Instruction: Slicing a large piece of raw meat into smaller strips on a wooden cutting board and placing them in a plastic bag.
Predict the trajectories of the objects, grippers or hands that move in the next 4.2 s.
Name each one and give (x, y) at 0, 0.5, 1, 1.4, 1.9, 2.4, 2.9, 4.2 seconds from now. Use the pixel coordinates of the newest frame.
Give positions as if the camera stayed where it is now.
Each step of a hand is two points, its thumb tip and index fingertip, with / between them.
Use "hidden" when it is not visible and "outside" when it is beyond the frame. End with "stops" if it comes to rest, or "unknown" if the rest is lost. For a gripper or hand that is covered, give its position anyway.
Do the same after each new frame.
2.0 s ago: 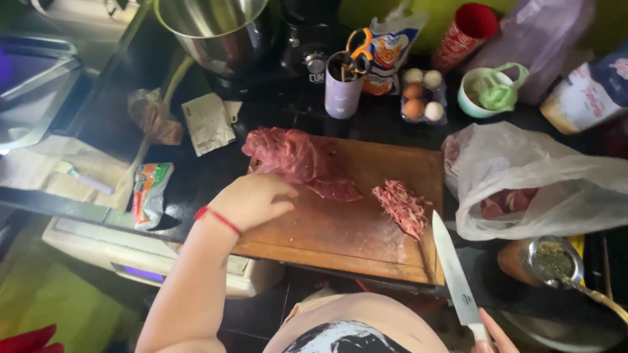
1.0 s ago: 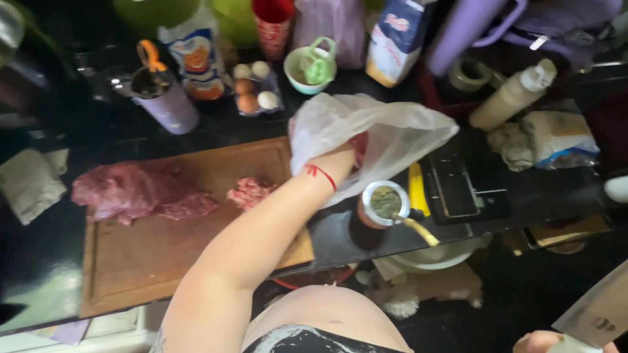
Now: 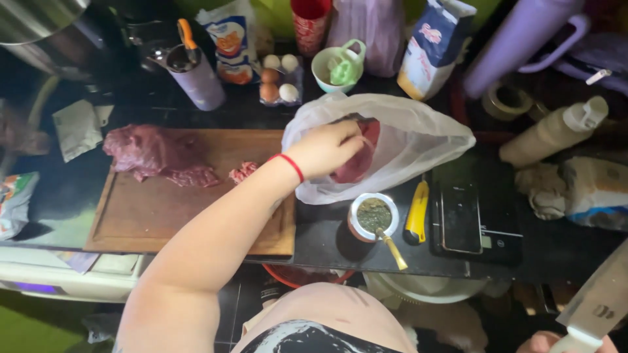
white-handled kitchen knife: hidden hidden (342, 235) (262, 231) (242, 222) (229, 227) (204, 233) (189, 228)
flat slice of raw meat: (357, 155) (239, 208) (170, 236) (167, 233) (153, 225) (148, 228) stops
left hand: (363, 139)/(360, 142) (251, 175)/(265, 187) (145, 210)/(156, 217) (139, 218)/(140, 223) (186, 255)/(189, 236) (173, 263)/(169, 265) (181, 258)/(186, 238) (184, 251)/(188, 235)

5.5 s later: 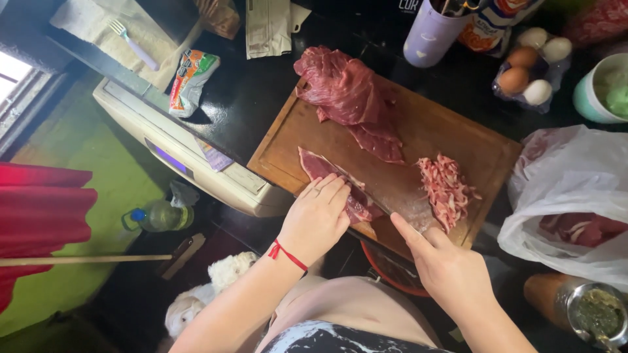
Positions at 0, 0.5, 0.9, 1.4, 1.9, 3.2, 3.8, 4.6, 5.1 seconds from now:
white-handled kitchen knife: (371, 198) (344, 175) (384, 208) (449, 247) (460, 211) (407, 210) (405, 204) (397, 195) (442, 233)
flat slice of raw meat: (332, 176) (323, 168) (335, 177) (353, 186) (396, 149) (384, 206) (383, 210) (378, 218) (379, 216)
left hand: (343, 209)/(349, 185) (342, 208)/(348, 185) (341, 208)/(349, 185) (346, 180)/(353, 181) (381, 133)/(399, 149) (375, 208)/(377, 200) (375, 198)/(390, 184) (373, 201)/(387, 189) (370, 202)/(382, 193)
right hand: (421, 244)/(398, 217) (398, 224)/(370, 194) (424, 258)/(411, 225) (479, 303)/(473, 271) (477, 268)/(480, 239) (426, 283)/(429, 247) (432, 277)/(426, 240) (421, 276)/(413, 229) (455, 295)/(458, 260)

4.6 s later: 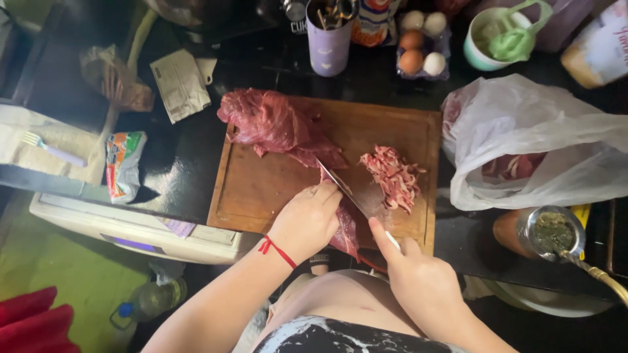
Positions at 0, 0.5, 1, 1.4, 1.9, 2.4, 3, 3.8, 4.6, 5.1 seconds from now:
white-handled kitchen knife: (353, 199) (405, 217) (396, 220) (405, 223) (442, 228) (458, 228) (397, 224) (377, 221) (371, 219) (355, 211)
flat slice of raw meat: (344, 227) (345, 224) (345, 222) (345, 227) (320, 228) (319, 209) (318, 206) stops
left hand: (333, 214)/(342, 198) (332, 216)/(339, 203) (329, 235)/(336, 228) (317, 245)/(327, 235) (282, 226)/(303, 212) (330, 232)/(350, 191) (365, 244)/(365, 224) (360, 243)/(368, 229) stops
right hand: (402, 263)/(378, 225) (436, 269)/(428, 236) (435, 279)/(426, 239) (445, 278)/(432, 239) (482, 284)/(475, 246) (491, 283)/(479, 259) (437, 275)/(422, 238) (417, 273)/(401, 237) (411, 276)/(397, 239) (398, 276)/(382, 234)

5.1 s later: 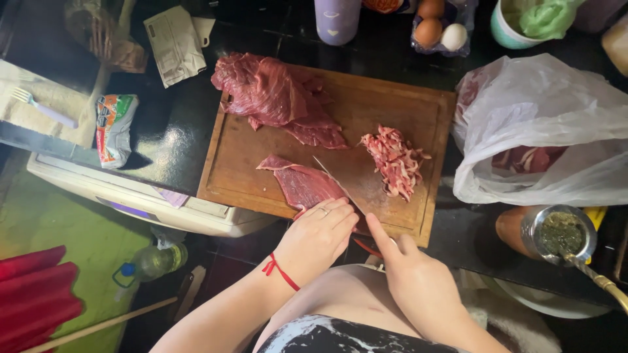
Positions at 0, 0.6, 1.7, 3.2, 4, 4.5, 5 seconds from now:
white-handled kitchen knife: (348, 194) (384, 195) (358, 192) (358, 201) (343, 198) (339, 197) (361, 214)
flat slice of raw meat: (304, 184) (308, 187) (320, 195) (317, 198) (316, 197) stops
left hand: (350, 228)/(357, 216) (344, 224)/(356, 215) (316, 201)/(304, 171) (305, 223)/(313, 215) (307, 220)/(315, 212) (309, 220)/(316, 208) (311, 221)/(321, 205)
right hand: (386, 264)/(374, 219) (417, 262)/(411, 222) (404, 239)/(386, 204) (401, 260)/(387, 221) (385, 259)/(371, 220) (385, 262)/(369, 222) (420, 294)/(398, 241)

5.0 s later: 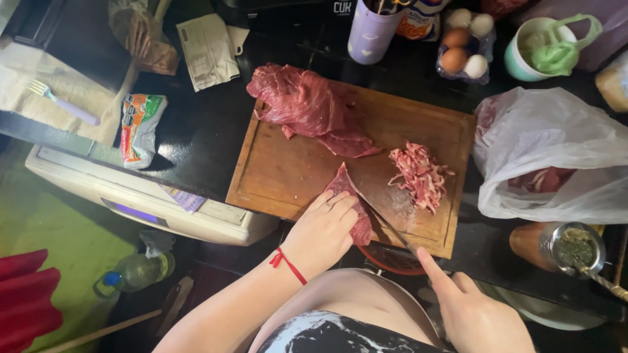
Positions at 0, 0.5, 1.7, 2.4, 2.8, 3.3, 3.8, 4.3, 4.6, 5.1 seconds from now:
white-handled kitchen knife: (389, 226) (397, 227) (363, 191) (353, 177) (350, 172) (400, 222) (437, 214) (397, 210) (427, 204) (447, 221)
flat slice of raw meat: (351, 203) (352, 206) (342, 196) (345, 196) (344, 194) (343, 194) (331, 202) (332, 207) (329, 215) (377, 217)
left hand: (345, 230)/(355, 215) (336, 232)/(348, 228) (347, 198)/(348, 181) (344, 198)/(344, 175) (347, 199)/(345, 180) (344, 206)/(343, 183) (322, 204)/(311, 191) (321, 219)/(330, 209) (319, 239)/(333, 234) (376, 221)/(387, 199)
right hand: (449, 305)/(426, 253) (440, 297)/(432, 250) (396, 252)/(388, 218) (395, 232)/(377, 196) (395, 230)/(372, 190) (438, 271)/(424, 232) (468, 261)/(456, 226) (436, 267)/(420, 227) (459, 257)/(446, 218) (475, 275)/(466, 234)

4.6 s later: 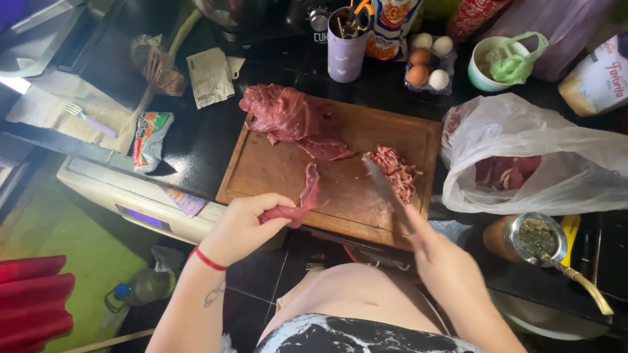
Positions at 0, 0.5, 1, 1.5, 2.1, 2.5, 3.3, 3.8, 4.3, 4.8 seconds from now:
white-handled kitchen knife: (389, 194) (409, 211) (386, 212) (351, 196) (349, 194) (404, 199) (432, 234) (548, 288) (508, 258) (463, 253)
flat slice of raw meat: (299, 204) (329, 195) (284, 187) (300, 179) (299, 180) (293, 180) (279, 105) stops
left hand: (283, 219)/(295, 215) (315, 189)/(326, 172) (257, 178)/(259, 170) (317, 197)/(322, 194) (316, 195)/(326, 188) (292, 171)/(298, 168) (277, 75)/(275, 55) (462, 191)/(473, 183) (496, 232)/(503, 225) (398, 164)/(393, 167)
right hand: (416, 241)/(407, 208) (434, 259)/(427, 223) (411, 267)/(405, 228) (379, 245)/(369, 209) (377, 241)/(369, 206) (424, 243)/(422, 212) (438, 293)/(450, 259) outside/(566, 328) (536, 334)/(538, 291) (499, 317)/(488, 281)

